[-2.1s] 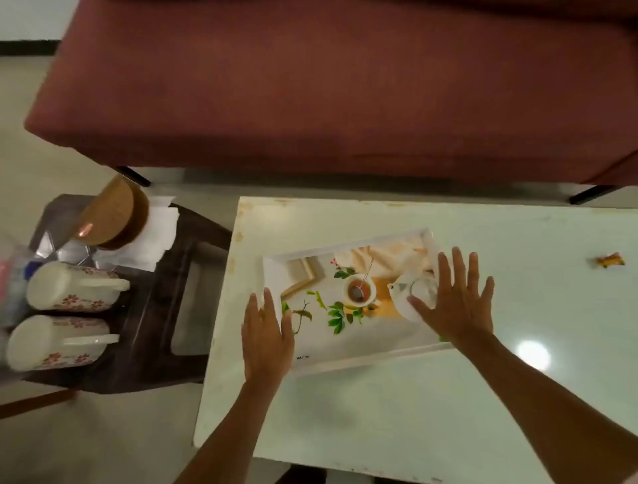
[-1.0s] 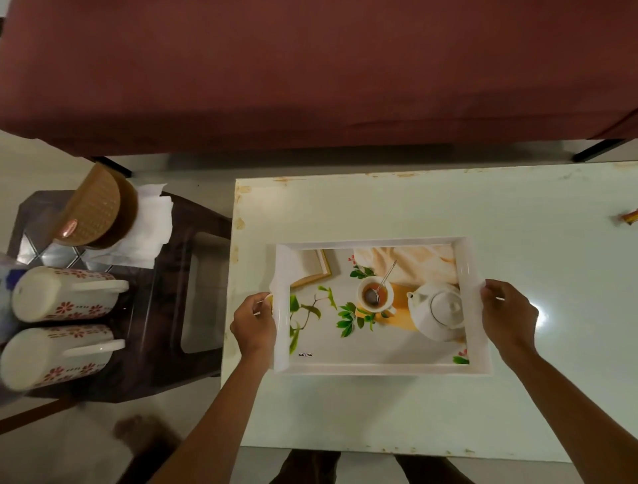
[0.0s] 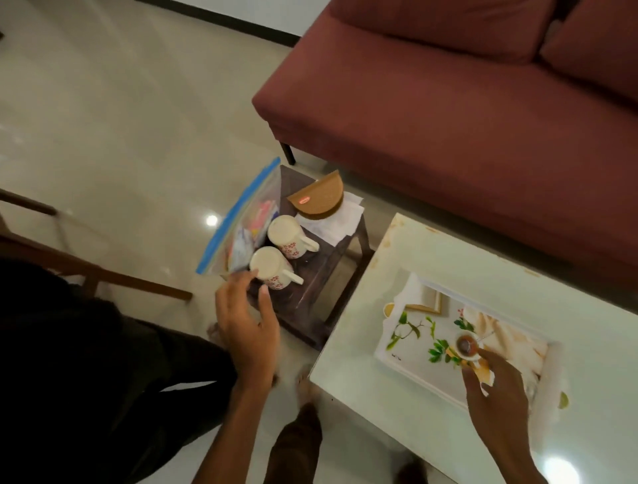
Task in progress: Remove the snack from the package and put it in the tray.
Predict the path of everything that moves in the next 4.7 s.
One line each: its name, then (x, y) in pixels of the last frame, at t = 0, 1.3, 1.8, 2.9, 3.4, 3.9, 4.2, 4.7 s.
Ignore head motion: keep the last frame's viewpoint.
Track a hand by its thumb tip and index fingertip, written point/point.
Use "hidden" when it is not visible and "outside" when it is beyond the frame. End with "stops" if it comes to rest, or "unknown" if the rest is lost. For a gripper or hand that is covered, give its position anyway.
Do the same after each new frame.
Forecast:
clear zip bag with blue seal: (247, 222) (458, 343) outside (595, 463) (533, 454) (464, 416) (457, 401) (454, 400)
orange Kurkure snack packet: hidden hidden hidden hidden (540, 469) (482, 437) (478, 414) (494, 409)
pink snack packet: hidden hidden hidden outside (567, 436) (499, 397) (493, 388) (448, 365)
left hand: (262, 287)/(252, 272) (461, 456)/(447, 427) outside (552, 415)/(562, 415) (510, 435)/(488, 404) (463, 401)/(446, 377) (466, 406)/(446, 381) (483, 439)/(462, 402)
right hand: (467, 370)/(479, 351) (476, 380)/(464, 386) outside outside outside (476, 432)/(513, 425) (498, 420)/(494, 418) (489, 409)/(534, 411)

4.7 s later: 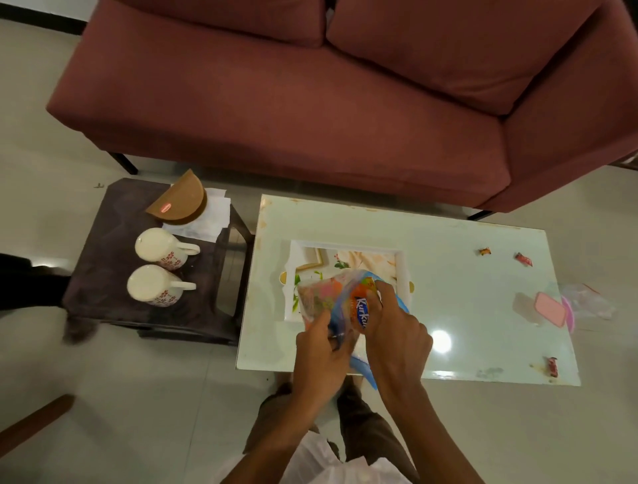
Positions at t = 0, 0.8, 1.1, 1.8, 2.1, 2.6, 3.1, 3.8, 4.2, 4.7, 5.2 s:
clear zip bag with blue seal: (341, 314) (368, 294) (373, 302) (367, 305) (360, 320) (354, 328) (362, 333) (345, 297) (360, 299) (367, 303) (375, 316)
orange Kurkure snack packet: (361, 304) (412, 265) (408, 263) (416, 258) stops
pink snack packet: (327, 291) (370, 280) (375, 283) (375, 288) hidden hidden hidden (461, 289) (415, 308) stops
orange Kurkure snack packet: hidden hidden hidden hidden hidden hidden hidden (337, 309) (353, 310) (360, 314) hidden
orange Kurkure snack packet: hidden hidden hidden hidden hidden hidden hidden (347, 277) (367, 283) (373, 286) (377, 296)
left hand: (359, 325)/(343, 311) (350, 295)/(346, 288) (353, 307)/(354, 300) (363, 308)/(354, 310) (356, 322)/(354, 320) (339, 329)/(336, 329) (341, 315)/(334, 313) (324, 297)/(324, 295) (339, 296)/(337, 293) (345, 301)/(346, 297) (361, 310)/(357, 308)
right hand: (356, 305)/(377, 292) (428, 251)/(429, 252) (421, 248)/(423, 248) (371, 316)/(366, 308) (366, 301)/(360, 308) (353, 316)/(347, 322) (345, 308)/(343, 314) (465, 290)/(479, 286) (419, 305)/(428, 304) (447, 292)/(450, 289) (365, 320)/(363, 321)

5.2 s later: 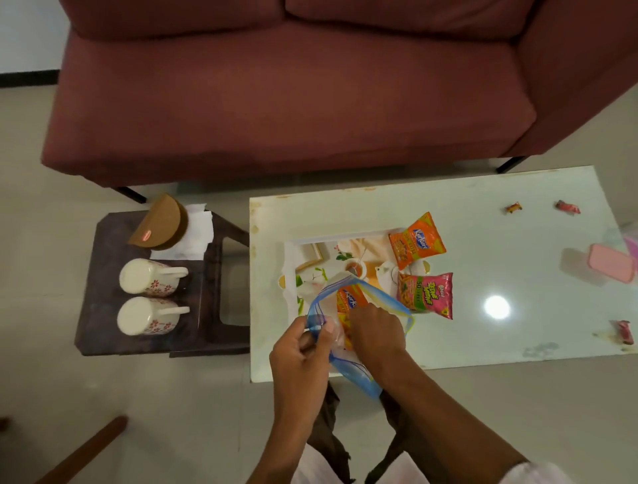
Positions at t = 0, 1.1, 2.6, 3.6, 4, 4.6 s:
clear zip bag with blue seal: (349, 324) (307, 305) (337, 335) (296, 314) (306, 313) (327, 317)
orange Kurkure snack packet: hidden (410, 259) (397, 240) stops
orange Kurkure snack packet: hidden hidden hidden (416, 282) (427, 282) (411, 295)
orange Kurkure snack packet: (350, 300) (319, 285) (334, 306) (297, 292) (313, 290) (338, 294)
left hand: (330, 321)/(329, 317) (276, 299)/(282, 296) (315, 333)/(320, 331) (266, 309)/(271, 308) (274, 307)/(280, 302) (295, 311)/(301, 303)
right hand: (357, 322)/(356, 323) (453, 248)/(450, 236) (341, 333)/(341, 328) (429, 255)/(425, 245) (439, 265)/(436, 262) (432, 281)/(432, 281)

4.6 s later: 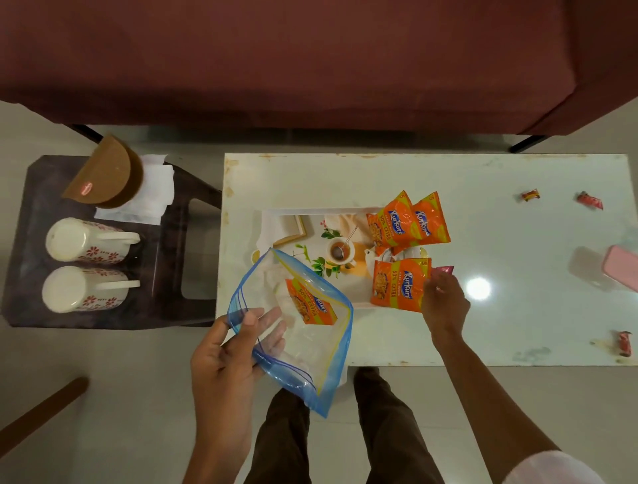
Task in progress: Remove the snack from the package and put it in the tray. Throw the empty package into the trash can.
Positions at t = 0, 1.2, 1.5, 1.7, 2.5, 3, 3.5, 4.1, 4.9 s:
clear zip bag with blue seal: (294, 327) (265, 325) (245, 317) (245, 316) (260, 333) (323, 343) (483, 401) (637, 381) outside
orange Kurkure snack packet: (311, 302) (287, 313) (280, 316) (350, 303) (379, 282) stops
left hand: (252, 316)/(261, 306) (240, 318)/(242, 315) (224, 308)/(231, 303) (202, 306)/(211, 306) (208, 323)/(216, 320) (275, 330)/(287, 327) (477, 364)/(483, 355) outside/(603, 350) outside
right hand: (430, 276)/(430, 275) (279, 315)/(278, 315) (268, 320)/(277, 311) (395, 308)/(396, 280) (396, 275)/(394, 276) (385, 345)/(400, 304) (462, 377)/(460, 387) (606, 392)/(609, 369) outside

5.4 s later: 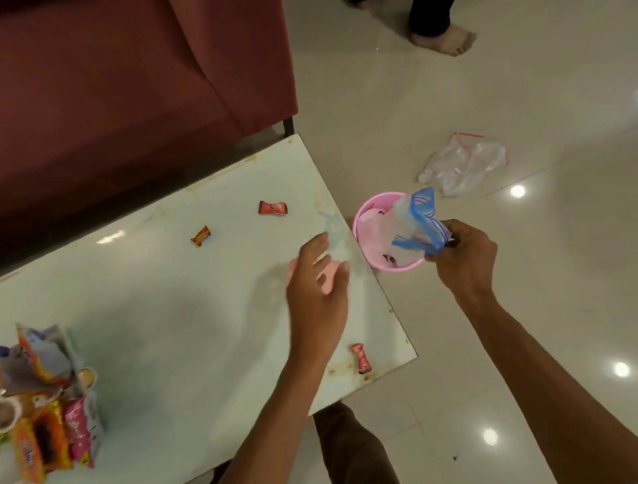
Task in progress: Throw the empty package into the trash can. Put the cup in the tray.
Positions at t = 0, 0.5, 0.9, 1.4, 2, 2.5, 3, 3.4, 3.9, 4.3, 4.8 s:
clear zip bag with blue seal: (414, 228) (374, 239) (371, 245) hidden hidden hidden hidden hidden hidden hidden hidden
left hand: (344, 263)/(329, 234) (256, 383)/(265, 363) (202, 437)/(210, 410) outside outside outside outside outside outside outside outside
right hand: (431, 250)/(427, 234) (389, 247)/(391, 239) (389, 256)/(390, 246) outside/(61, 440) outside outside outside outside outside outside outside

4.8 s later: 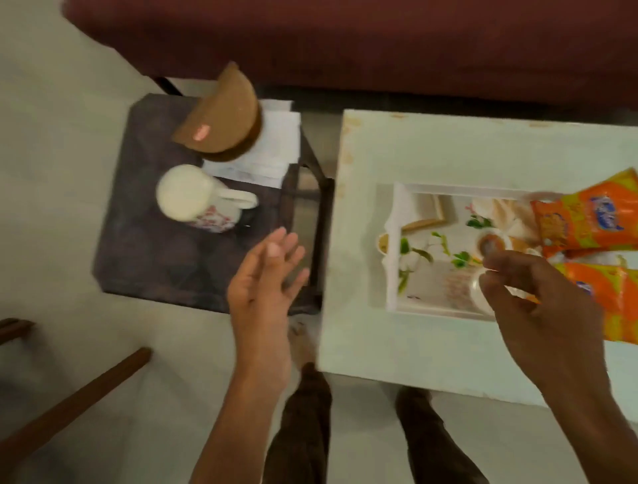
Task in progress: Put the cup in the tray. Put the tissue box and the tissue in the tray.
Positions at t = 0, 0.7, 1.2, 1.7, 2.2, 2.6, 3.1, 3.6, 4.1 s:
white mug with red flowers: (199, 199) (211, 198) (355, 192) (510, 214) (492, 227) stops
brown semicircular tissue holder: (221, 117) (221, 117) (221, 117) (221, 117) (221, 117) (221, 117) (235, 119) (248, 111) (378, 167)
left hand: (274, 247)/(282, 230) (172, 191)/(180, 184) (326, 188)/(327, 188) (500, 215)/(484, 216) (488, 228)/(472, 228) (349, 195)/(342, 186) (195, 118)/(187, 106) (230, 155)/(205, 99) (349, 181)/(365, 171)
right hand: (487, 277)/(487, 258) (240, 202)/(237, 186) (396, 194)/(392, 178) (541, 207)/(532, 201) (528, 216)/(517, 204) (493, 186)/(485, 166) (257, 126)/(262, 132) (228, 110)/(238, 120) (349, 161)/(376, 150)

